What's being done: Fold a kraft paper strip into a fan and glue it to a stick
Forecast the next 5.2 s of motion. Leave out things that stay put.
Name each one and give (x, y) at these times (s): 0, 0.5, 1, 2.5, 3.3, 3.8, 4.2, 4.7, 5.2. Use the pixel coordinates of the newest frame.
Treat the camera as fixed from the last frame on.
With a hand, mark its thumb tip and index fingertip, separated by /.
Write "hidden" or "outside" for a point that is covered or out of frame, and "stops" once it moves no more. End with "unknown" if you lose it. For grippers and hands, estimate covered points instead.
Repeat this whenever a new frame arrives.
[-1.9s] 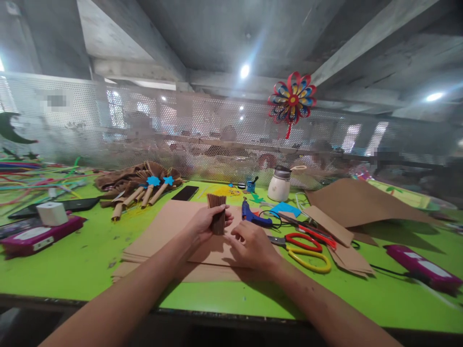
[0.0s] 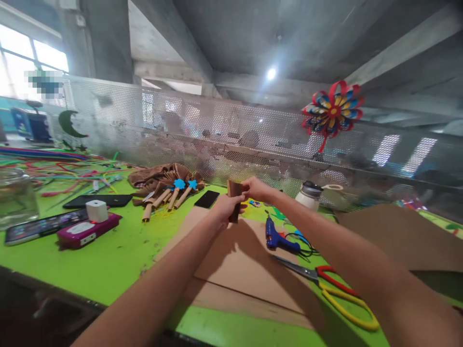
pleated brown kraft paper fan: (234, 200) (218, 176) (161, 215) (223, 209) (247, 227) (252, 231) (247, 230) (243, 227) (252, 234)
thin yellow string: hidden (235, 212) hidden (211, 287) (237, 293) (241, 300) (244, 290) (244, 289) (239, 294)
left hand: (247, 199)/(246, 198) (236, 177)/(230, 181) (175, 207)/(176, 204) (239, 211)/(236, 212) (261, 228)/(262, 229) (265, 236)/(268, 235) (258, 240)/(259, 238) (256, 228)/(256, 228) (266, 236)/(267, 238)
right hand: (241, 198)/(240, 197) (231, 206)/(232, 209) unknown

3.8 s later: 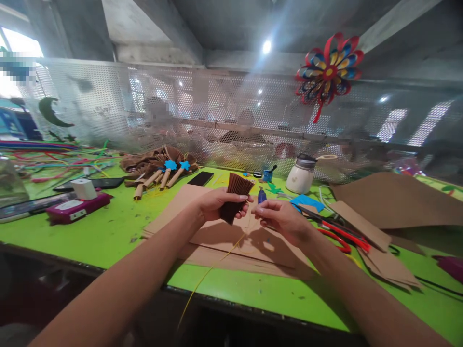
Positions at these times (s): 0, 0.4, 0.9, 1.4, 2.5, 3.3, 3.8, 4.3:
pleated brown kraft paper fan: (235, 198) (231, 198) (229, 196) (237, 202) (248, 211) (250, 232) (246, 222) (257, 183)
thin yellow string: (223, 257) (228, 251) (229, 250) (225, 255) (230, 249) (222, 259) (225, 250) (218, 255)
left hand: (247, 200)/(251, 201) (241, 205)/(244, 204) (241, 196)/(242, 197) (250, 202)/(252, 205) (260, 208)/(264, 209) (265, 234)/(267, 239) (260, 232)/(255, 234) (241, 179)/(244, 184)
right hand: (256, 211)/(257, 215) (277, 197)/(279, 199) (277, 205)/(281, 210) (275, 193)/(278, 196) (272, 193)/(271, 196) (263, 214)/(256, 209) (262, 216)/(263, 215) (276, 193)/(280, 194)

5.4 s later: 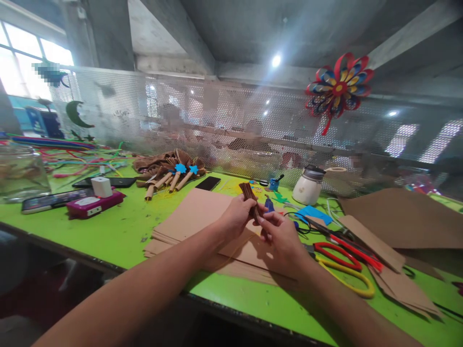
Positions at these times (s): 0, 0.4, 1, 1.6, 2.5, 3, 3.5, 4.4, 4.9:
pleated brown kraft paper fan: (250, 200) (255, 199) (255, 202) (258, 202) (254, 202) (254, 203) (249, 209) (255, 233) (255, 238)
thin yellow string: (239, 251) (239, 247) (237, 249) (236, 254) (230, 258) (231, 257) (228, 261) stops
left hand: (258, 206)/(259, 201) (261, 207)/(263, 198) (265, 204)/(265, 198) (268, 202)/(268, 200) (245, 180)/(259, 191) (247, 182)/(262, 191) (261, 200)/(259, 199) (275, 227)/(274, 228) (275, 231)/(276, 230)
right hand: (258, 216)/(260, 221) (258, 220)/(259, 228) (260, 223)/(254, 216) (255, 226)/(254, 227) (260, 215)/(259, 228) (259, 216)/(260, 232) (255, 223)/(257, 235) (289, 204)/(283, 207) (288, 207)/(283, 211)

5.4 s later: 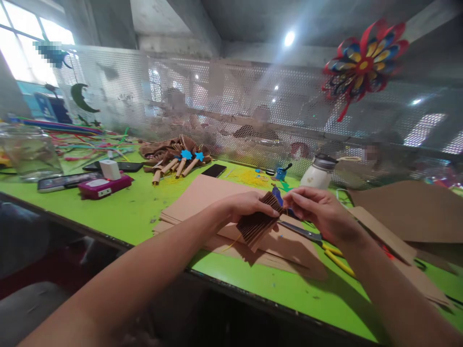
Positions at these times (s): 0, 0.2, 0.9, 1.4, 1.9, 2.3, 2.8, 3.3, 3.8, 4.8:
pleated brown kraft paper fan: (259, 220) (259, 220) (255, 203) (255, 194) (254, 194) (252, 193) (254, 192) (258, 191) (262, 184) (253, 182)
thin yellow string: (231, 246) (232, 246) (278, 211) (279, 228) (247, 230) (248, 226) (252, 230) hidden hidden (263, 230)
left hand: (280, 216)/(280, 215) (280, 216)/(280, 215) (270, 193)/(270, 195) (264, 183)/(264, 183) (262, 179)/(266, 183) (262, 177)/(271, 191) (265, 173)/(262, 186) (271, 172)/(272, 179) (278, 185)/(280, 201) (268, 179)/(267, 185)
right hand: (293, 198)/(287, 200) (296, 196)/(287, 199) (301, 200)/(287, 193) (274, 208)/(277, 222) (260, 213)/(263, 229) (256, 212)/(257, 230) (252, 222)/(254, 229) (252, 216)/(249, 228) (249, 229)/(251, 220) (260, 208)/(256, 213)

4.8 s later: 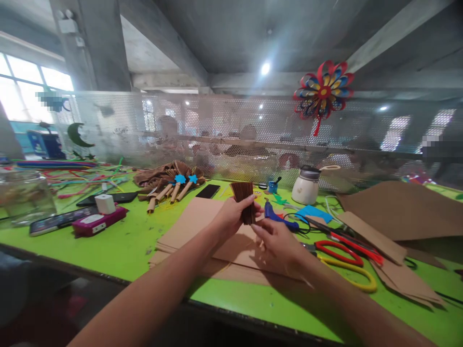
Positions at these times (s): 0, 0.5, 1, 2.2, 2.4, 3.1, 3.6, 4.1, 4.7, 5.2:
pleated brown kraft paper fan: (245, 201) (249, 208) (241, 199) (255, 223) (253, 220) (246, 211) (250, 213) (256, 221) (257, 223) (257, 226)
thin yellow string: (259, 249) (284, 255) (286, 254) (281, 250) (283, 250) (288, 235) (237, 255) (251, 259) (255, 255) (265, 255)
left hand: (257, 198)/(257, 203) (263, 208)/(263, 211) (254, 195)/(252, 198) (269, 227)/(268, 228) (265, 227)/(264, 227) (256, 220)/(254, 215) (262, 215)/(261, 216) (267, 226)/(271, 227) (270, 234)/(270, 229) (262, 237)/(268, 242)
right hand: (253, 227)/(251, 231) (275, 230)/(267, 224) (270, 228)/(270, 233) (268, 226)/(270, 230) (268, 224)/(269, 227) (279, 217)/(279, 220) (261, 249)/(262, 253) (269, 227)/(269, 231) (269, 221)/(275, 228) (270, 225)/(281, 230)

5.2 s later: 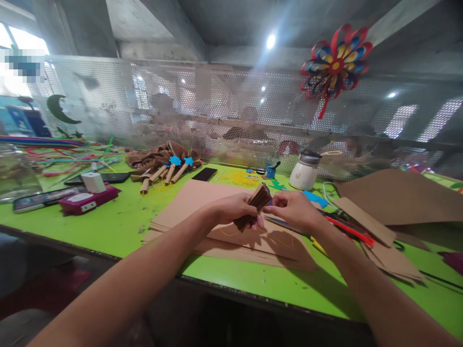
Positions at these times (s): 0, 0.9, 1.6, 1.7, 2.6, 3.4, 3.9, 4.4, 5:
pleated brown kraft paper fan: (252, 208) (257, 210) (244, 187) (241, 186) (233, 181) (239, 185) (249, 187) (235, 220) (252, 206)
thin yellow string: (259, 236) (276, 213) (259, 214) (255, 217) (251, 209) hidden hidden hidden hidden
left hand: (256, 220)/(262, 224) (264, 220)/(266, 221) (252, 189)/(259, 186) (250, 187)/(257, 184) (237, 171)/(238, 176) (247, 176)/(256, 184) (192, 155)/(200, 169) (248, 208)/(246, 207) (260, 199)/(267, 209)
right hand: (266, 208)/(276, 213) (283, 201)/(284, 202) (267, 194)/(268, 204) (258, 201)/(258, 214) (256, 205)/(253, 204) (247, 206)/(246, 204) (270, 198)/(265, 200) (262, 213)/(255, 215) (276, 199)/(266, 194)

